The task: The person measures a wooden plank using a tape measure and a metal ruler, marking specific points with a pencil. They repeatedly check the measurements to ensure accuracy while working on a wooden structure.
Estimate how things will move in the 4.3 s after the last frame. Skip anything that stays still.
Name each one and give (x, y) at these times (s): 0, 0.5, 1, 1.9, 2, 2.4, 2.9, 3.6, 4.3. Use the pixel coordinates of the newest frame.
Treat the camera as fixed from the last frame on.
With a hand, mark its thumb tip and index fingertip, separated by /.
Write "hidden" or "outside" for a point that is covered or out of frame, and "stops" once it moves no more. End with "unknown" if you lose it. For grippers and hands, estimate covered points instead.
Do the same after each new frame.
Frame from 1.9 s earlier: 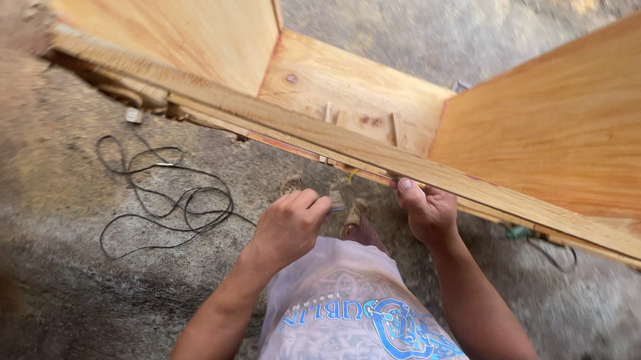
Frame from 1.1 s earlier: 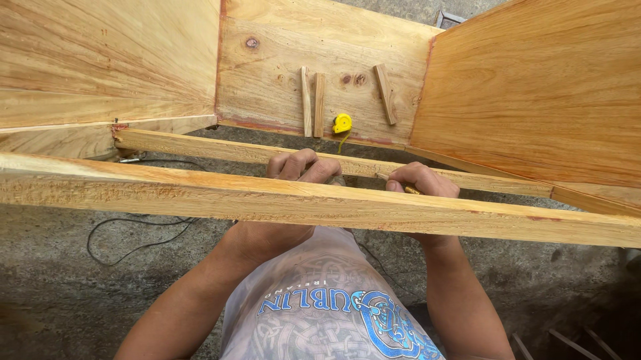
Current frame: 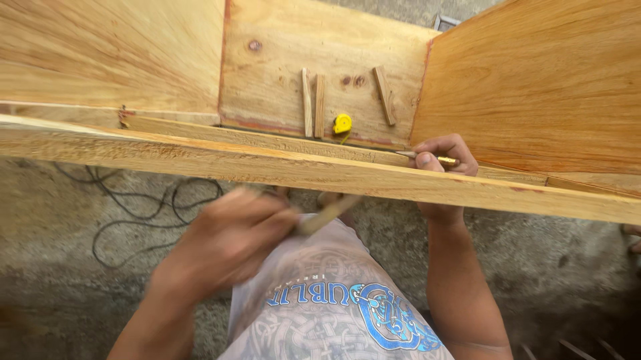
metal try square ruler: (324, 216) (265, 292) (298, 287) (377, 84) (379, 84) (378, 86) (376, 83) (380, 81) (380, 78)
short yellow pencil: (431, 158) (444, 149) (433, 150) (425, 148) (426, 149) (426, 149) (421, 152) (415, 179) (404, 174)
left hand: (275, 239)/(282, 222) outside outside/(269, 358) (338, 178)/(354, 157) (342, 176)/(356, 155) (347, 175)/(358, 160) (358, 181)/(362, 161) (360, 180)/(356, 169) (358, 180)/(355, 170)
right hand: (423, 151)/(422, 151) (434, 141)/(429, 141) (428, 141)/(423, 138) (416, 146)/(417, 141) (416, 146)/(416, 141) (415, 147)/(413, 142) (409, 153)/(411, 145) (400, 169)/(393, 164) (389, 165)/(387, 159)

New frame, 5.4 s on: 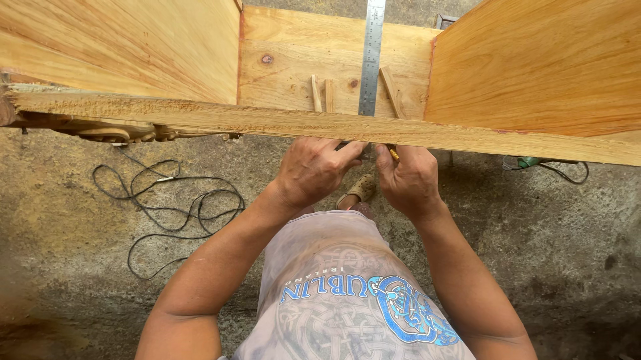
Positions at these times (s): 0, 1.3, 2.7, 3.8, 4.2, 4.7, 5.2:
metal try square ruler: (371, 68) (263, 260) (277, 134) (253, 58) stops
short yellow pencil: (393, 153) (404, 201) hidden (331, 142) (331, 142) hidden hidden
yellow tape measure: (363, 117) (363, 117) (337, 143) (303, 215) (309, 250) (431, 241) outside
left hand: (358, 162)/(364, 143) (255, 297)/(259, 290) (279, 152)/(267, 153) (329, 195)/(332, 191) (331, 226)/(328, 220) (314, 191)/(314, 191) (346, 115)/(338, 104)
right hand: (379, 145)/(382, 134) (397, 190)/(399, 194) (349, 139)/(359, 113) (329, 211)/(328, 192) (322, 242)/(327, 219) (412, 211)/(416, 196) (570, 165)/(578, 166)

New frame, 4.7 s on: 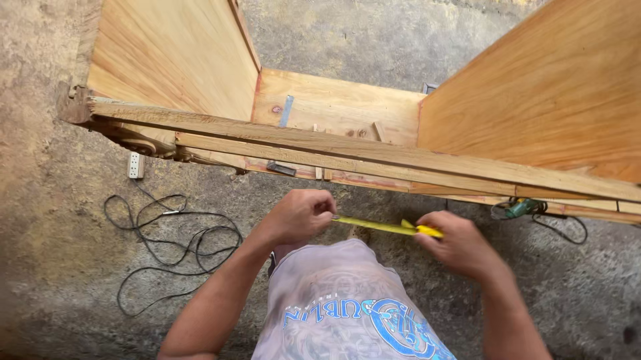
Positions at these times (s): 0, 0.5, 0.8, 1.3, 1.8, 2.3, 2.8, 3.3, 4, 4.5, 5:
yellow tape measure: (429, 232) (586, 206) (588, 193) (574, 197) (573, 191) (565, 194) (514, 187) (488, 173) stops
left hand: (331, 213)/(331, 214) (359, 153)/(352, 146) (358, 154)/(356, 149) (361, 156)/(361, 150) (359, 153)/(363, 149) (355, 152)/(355, 151) (344, 151)/(328, 144) (300, 135)/(287, 119) (301, 131)/(298, 115) (297, 131)/(296, 108) (299, 130)/(297, 117)
right hand: (415, 236)/(418, 225) (549, 205)/(557, 206) (549, 172)/(548, 180) (535, 173)/(530, 176) (548, 176)/(545, 178) (544, 184)/(547, 185) (507, 185)/(514, 185) (489, 173)/(506, 179) (482, 171)/(501, 168) (479, 172)/(495, 163) (478, 172)/(491, 157)

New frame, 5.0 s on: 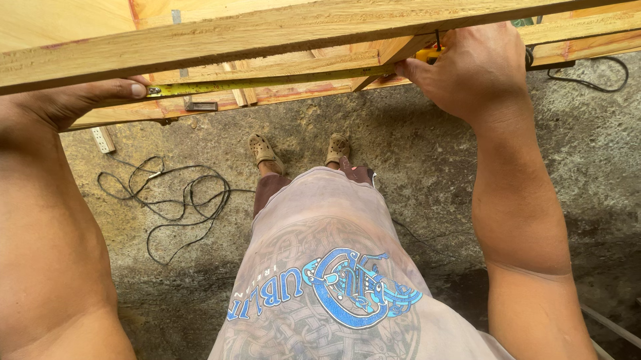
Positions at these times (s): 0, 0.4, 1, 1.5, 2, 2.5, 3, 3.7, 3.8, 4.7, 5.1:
yellow tape measure: (430, 54) (422, 49) (420, 47) (425, 42) (414, 72) (290, 106) (249, 106) (247, 88) (253, 87) (268, 71) (267, 73)
left hand: (142, 91)/(138, 70) (131, 88)/(130, 68) (130, 90)/(128, 77) (140, 86)/(137, 82) (110, 107)/(110, 110) (83, 157)/(90, 158) (64, 130)/(76, 132) (54, 138)/(57, 142) (53, 139)/(56, 141) (51, 136)/(50, 134) (47, 133)/(49, 133)
right hand: (399, 63)/(413, 28) (391, 63)/(408, 26) (387, 65)/(409, 22) (390, 59)/(408, 23) (386, 88)/(415, 66) (307, 104)/(308, 90) (300, 89)/(312, 77) (251, 92)/(259, 64) (253, 88)/(262, 71) (249, 80)/(267, 61) (254, 84)/(270, 63)

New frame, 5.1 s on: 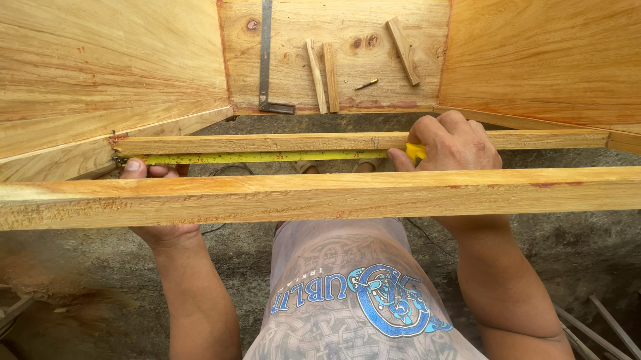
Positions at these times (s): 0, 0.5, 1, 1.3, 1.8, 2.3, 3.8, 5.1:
yellow tape measure: (415, 152) (412, 147) (419, 160) (410, 153) (412, 154) (412, 149) outside (590, 167)
left hand: (136, 161)/(134, 158) (145, 165)/(148, 164) (147, 166)/(144, 149) (130, 166)/(135, 169) (132, 164)/(133, 161) (131, 169)/(131, 154) (331, 149)/(340, 154) (289, 156)/(285, 164)
right hand: (394, 157)/(417, 142) (392, 157)/(418, 136) (396, 159)/(423, 146) (389, 161)/(416, 146) (390, 159)/(418, 146) (392, 152)/(416, 143) (633, 137)/outside (542, 159)/(593, 126)

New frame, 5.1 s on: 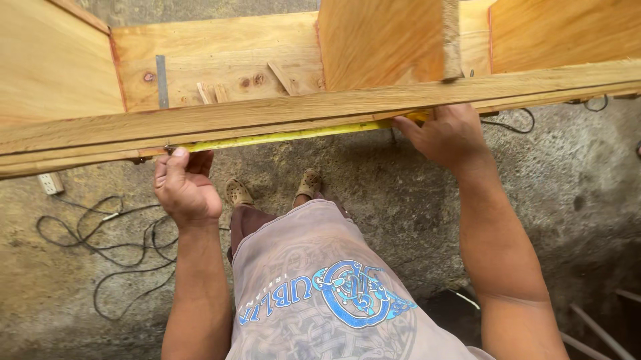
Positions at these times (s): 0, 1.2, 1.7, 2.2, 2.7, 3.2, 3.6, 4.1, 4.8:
metal try square ruler: (162, 86) (162, 86) (162, 86) (162, 86) (162, 86) (162, 86) (203, 175) (177, 177) (253, 116)
short yellow pencil: (284, 109) (284, 109) (284, 109) (284, 109) (284, 109) (308, 135) (307, 145) (295, 172) (274, 119)
yellow tape measure: (419, 117) (343, 208) (328, 203) (305, 211) (324, 142) (320, 128) (317, 118) (312, 105) (312, 105)
left hand: (179, 151)/(176, 158) (294, 199)/(294, 201) outside outside (265, 342)/(272, 336) (213, 156)/(204, 179) (207, 203)/(205, 200) (163, 196)/(145, 173) (246, 120)/(247, 90)
right hand: (394, 122)/(414, 87) (332, 224)/(327, 196) (316, 219)/(315, 192) (296, 227)/(296, 203) (310, 156)/(313, 137) (299, 141)/(291, 128) (291, 151)/(293, 146) (290, 182)/(284, 177) (277, 134)/(277, 121)

